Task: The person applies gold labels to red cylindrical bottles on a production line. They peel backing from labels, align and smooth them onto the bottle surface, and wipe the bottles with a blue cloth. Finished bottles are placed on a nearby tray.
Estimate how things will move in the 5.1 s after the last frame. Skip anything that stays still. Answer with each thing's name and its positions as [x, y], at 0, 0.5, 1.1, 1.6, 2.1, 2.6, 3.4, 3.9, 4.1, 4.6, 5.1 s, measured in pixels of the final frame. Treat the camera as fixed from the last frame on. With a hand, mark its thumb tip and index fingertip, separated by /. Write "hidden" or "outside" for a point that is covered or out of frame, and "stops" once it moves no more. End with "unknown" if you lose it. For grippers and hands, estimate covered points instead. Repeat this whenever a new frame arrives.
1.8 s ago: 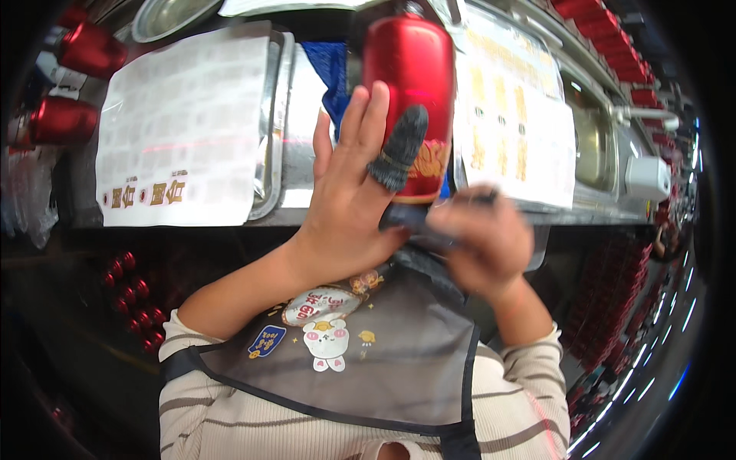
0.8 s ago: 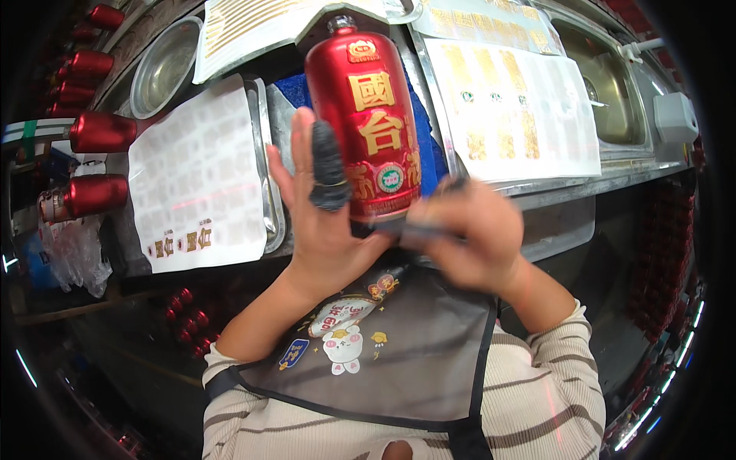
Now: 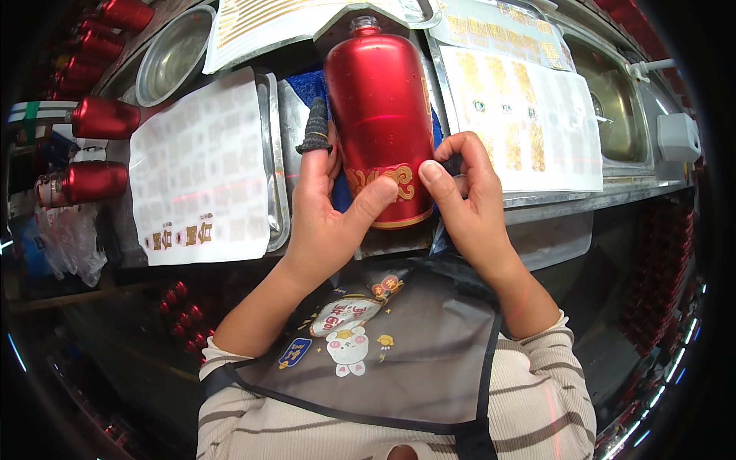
red bottle with gold characters: [379, 124] [384, 124] [381, 125] [386, 122] [384, 122] [385, 122] [387, 124] [371, 123] [369, 127] [341, 136] [374, 116]
dark blue scraper card: [444, 228] [463, 210] [465, 173] [464, 162] [437, 193] [430, 182] [468, 176] [424, 186] [450, 178] [447, 198] hidden
left hand: [394, 180]/[353, 118] [400, 219]/[343, 124] [401, 211]/[334, 132] [398, 207]/[351, 131] [374, 208]/[375, 172] [388, 203]/[359, 131] [392, 214]/[343, 125] [380, 200]/[341, 133] [379, 206]/[343, 140] [284, 176]/[294, 146] [335, 24]/[334, 37]
right hand: [411, 169]/[440, 161] [453, 146]/[448, 152] [459, 160]/[472, 148] [463, 147]/[476, 137] [424, 210]/[419, 198] [421, 210]/[403, 195] [457, 161]/[469, 152] [429, 164]/[447, 156] [442, 162]/[459, 152] [437, 162]/[425, 161] [396, 189]/[387, 100]

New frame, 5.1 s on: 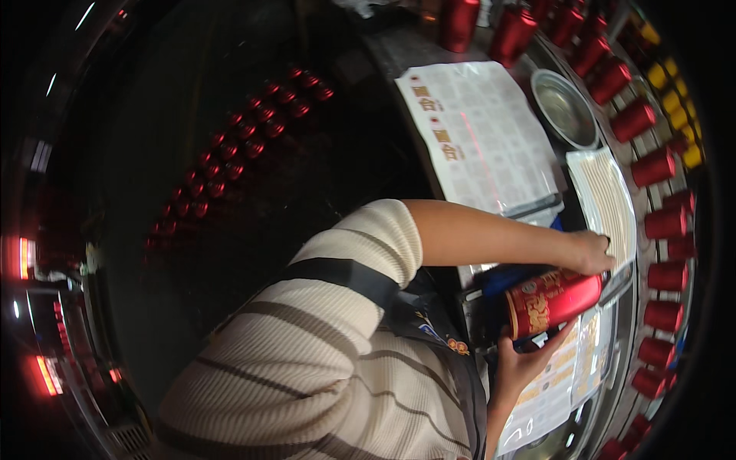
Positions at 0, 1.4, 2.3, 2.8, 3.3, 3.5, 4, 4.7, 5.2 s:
red bottle with gold characters: [554, 299] [160, 249] [146, 231] hidden hidden hidden hidden hidden hidden
plain red bottle: [458, 23] [458, 23] [458, 23] [464, 16] [514, 130] [537, 316] [544, 325] [557, 323] [560, 327]
left hand: [608, 258]/[593, 248] [158, 251]/[157, 254] [215, 163]/[214, 158] [494, 10]/outside [562, 87]/[549, 76] [593, 312]/[580, 280] [563, 346]/[572, 294] [572, 339]/[582, 285] [597, 280]/[597, 240]
right hand: [512, 331]/[573, 312] [489, 290]/[494, 279] [465, 329]/[476, 327] [487, 329]/[491, 334] [503, 325]/[552, 308] [481, 345]/[559, 340] [484, 347]/[552, 349] [494, 339]/[561, 342] [499, 361]/[558, 351]

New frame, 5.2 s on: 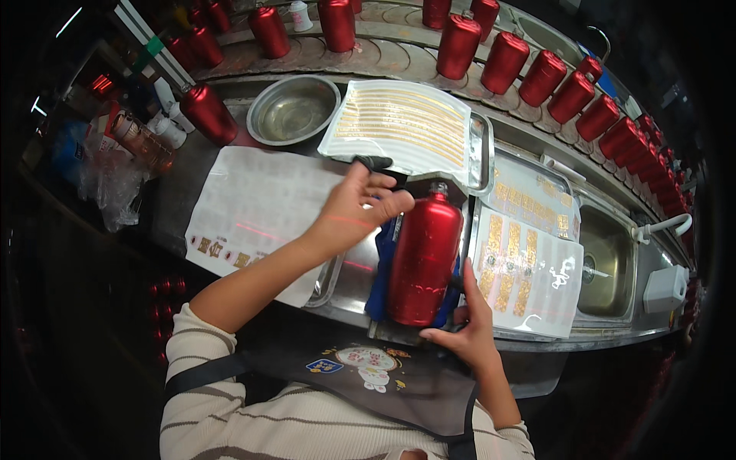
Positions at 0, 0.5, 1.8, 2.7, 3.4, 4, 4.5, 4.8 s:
plain red bottle: [424, 258] [427, 242] stops
dark blue scraper card: hidden hidden [440, 371] [456, 360] [462, 355] [444, 355] [448, 357] [455, 356]
thin gold strip label: hidden hidden [397, 312] [426, 306] [429, 306] [418, 304] [419, 305] [429, 304]
left hand: [405, 194]/[385, 167] [363, 94]/[336, 82] [375, 307]/[369, 275] [401, 301]/[397, 264] [388, 295]/[378, 251] [392, 307]/[389, 268] [386, 327]/[386, 307] [377, 321]/[398, 302]
right hand: [429, 325]/[469, 259] [474, 285]/[492, 252] [431, 324]/[438, 329] [449, 311]/[455, 317] [458, 305]/[458, 312] [434, 304]/[455, 313] [437, 306]/[451, 312] [444, 307]/[449, 311]

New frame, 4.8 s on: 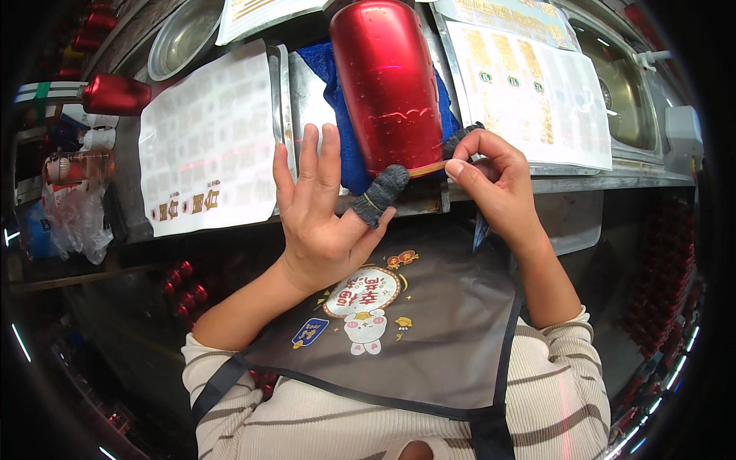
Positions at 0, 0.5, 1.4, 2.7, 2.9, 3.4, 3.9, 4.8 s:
dark blue scraper card: [481, 230] [475, 233] [487, 230] [481, 229] [487, 229] [489, 231] [490, 230] [492, 242]
thin gold strip label: [425, 169] [427, 168] [413, 175] [407, 173] [416, 173] [431, 169] [420, 172] [414, 175]
left hand: [370, 210]/[383, 178] [399, 170]/[409, 131] [413, 182]/[416, 163] [386, 190]/[371, 143] [379, 204]/[374, 175] [412, 177]/[405, 144] [375, 198]/[375, 172] [376, 203]/[371, 172]

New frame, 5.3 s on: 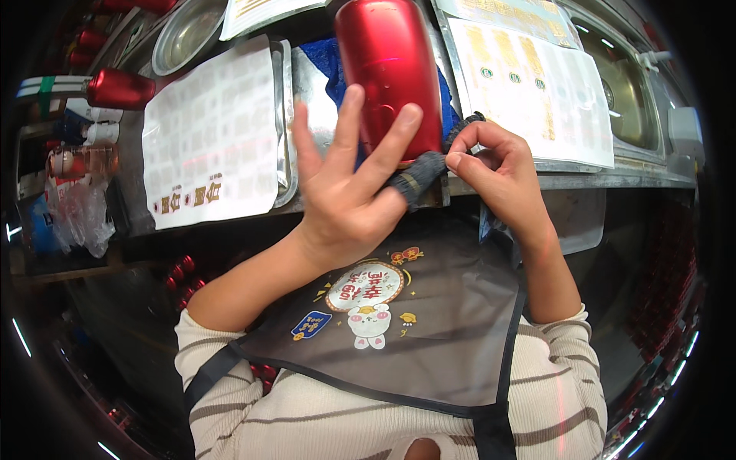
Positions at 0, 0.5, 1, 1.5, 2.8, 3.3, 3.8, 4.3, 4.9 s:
plain red bottle: [389, 78] [386, 85] [390, 86] [388, 85] [367, 85] [358, 90] [383, 83] [390, 78] [379, 86]
dark blue scraper card: [488, 223] [453, 240] [447, 226] [447, 225] [421, 226] hidden hidden hidden hidden
thin gold strip label: [405, 164] [400, 168] [400, 167] [385, 164] [362, 168] [353, 165] [402, 162] [419, 159] [395, 177]
left hand: [399, 179]/[402, 171] [375, 201]/[358, 161] [381, 200]/[371, 176] [384, 189]/[397, 169] [371, 186]/[383, 159] [371, 165]/[349, 111] [401, 154]/[388, 100] [400, 149]/[355, 76] [408, 171]/[341, 73]
right hand: [451, 156]/[455, 160] [433, 171]/[448, 153] [410, 161]/[450, 146] [423, 153]/[448, 142] [420, 152]/[425, 133] [409, 202]/[398, 185] [437, 195]/[427, 179] [422, 199]/[397, 183] [498, 150]/[497, 134]

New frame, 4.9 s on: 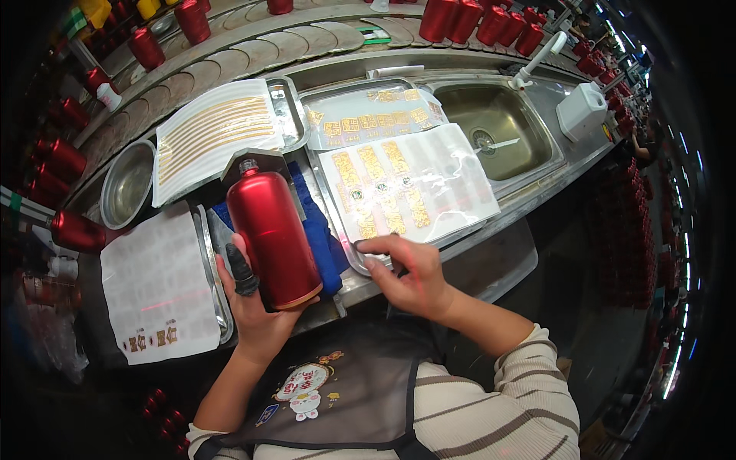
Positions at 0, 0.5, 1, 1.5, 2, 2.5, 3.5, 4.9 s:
dark blue scraper card: hidden [467, 135] [461, 134] [456, 137] [490, 150] [498, 152] [333, 254] [332, 254]
small gold text label: hidden hidden [445, 113] [446, 111] [478, 128] [480, 118] [284, 230] [283, 227]
left hand: [312, 293]/[242, 238] [319, 298]/[240, 241] [318, 299]/[236, 242] [314, 299]/[234, 243] [324, 300]/[252, 242] [324, 287]/[254, 228] [267, 253]/[250, 220] [252, 275]/[231, 230]
right hand: [370, 259]/[365, 248] [444, 109]/[450, 119] [447, 108]/[451, 112] [448, 107]/[453, 107] [479, 122]/[482, 125] [480, 111]/[483, 113] [281, 214]/[291, 212] [280, 213]/[288, 211]

